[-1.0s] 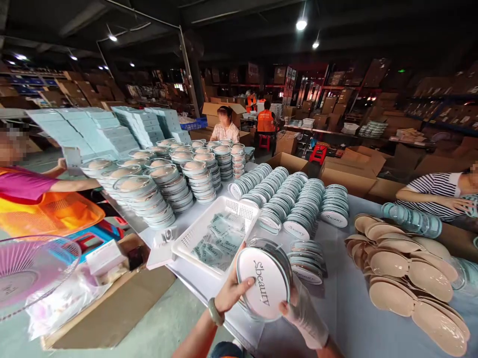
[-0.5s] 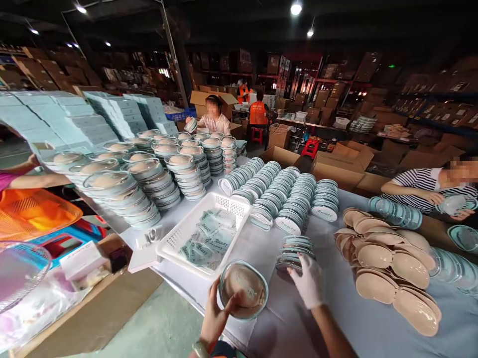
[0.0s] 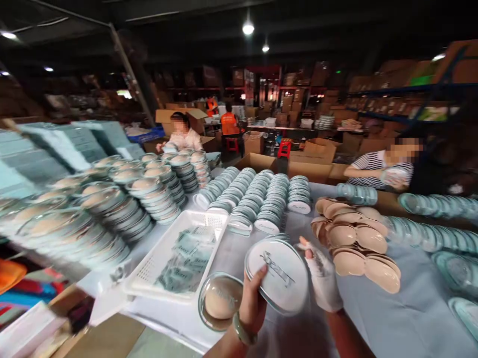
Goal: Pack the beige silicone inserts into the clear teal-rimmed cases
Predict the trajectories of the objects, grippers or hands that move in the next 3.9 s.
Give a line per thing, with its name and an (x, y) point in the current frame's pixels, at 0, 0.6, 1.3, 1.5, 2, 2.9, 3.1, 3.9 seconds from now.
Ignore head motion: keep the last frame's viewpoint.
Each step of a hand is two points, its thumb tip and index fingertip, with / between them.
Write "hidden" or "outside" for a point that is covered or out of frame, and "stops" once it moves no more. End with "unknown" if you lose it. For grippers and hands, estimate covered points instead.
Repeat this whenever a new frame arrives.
bunch of clear teal-rimmed cases: (277, 273) (285, 272) (260, 282) (261, 313) (219, 279) (218, 298) (218, 298) hidden
bunch of clear teal-rimmed cases: hidden (282, 246) (282, 246) (282, 246) (282, 246) (292, 287) (290, 267) (275, 303)
left hand: (264, 266)/(258, 252) (269, 270)/(269, 259) (247, 282)/(247, 269) (243, 325)/(248, 282) (158, 295)/(170, 277) (278, 280)/(270, 264) (291, 270)/(294, 262) (245, 330)/(263, 297)
right hand: (304, 259)/(297, 246) (307, 294)/(306, 285) (298, 297)/(291, 299) (281, 274)/(275, 278) (222, 302)/(219, 282) (309, 271)/(303, 261) (326, 313)/(335, 297) (320, 323)/(313, 319)

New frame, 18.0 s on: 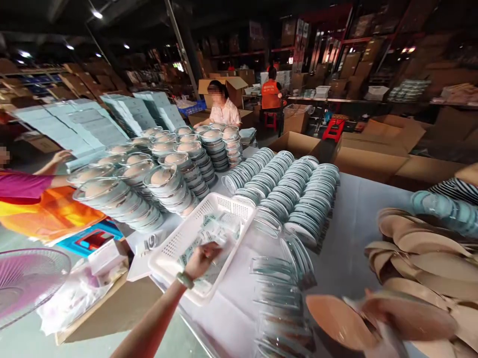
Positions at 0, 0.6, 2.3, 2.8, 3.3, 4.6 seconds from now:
beige silicone insert pair: (377, 320) (312, 349) hidden hidden hidden hidden
left hand: (223, 251)/(221, 257) (295, 350)/(296, 281) (212, 222)/(207, 220) (227, 217)/(220, 215) (229, 221)/(227, 225) unknown
right hand: (344, 301)/(345, 289) outside/(317, 339) unknown

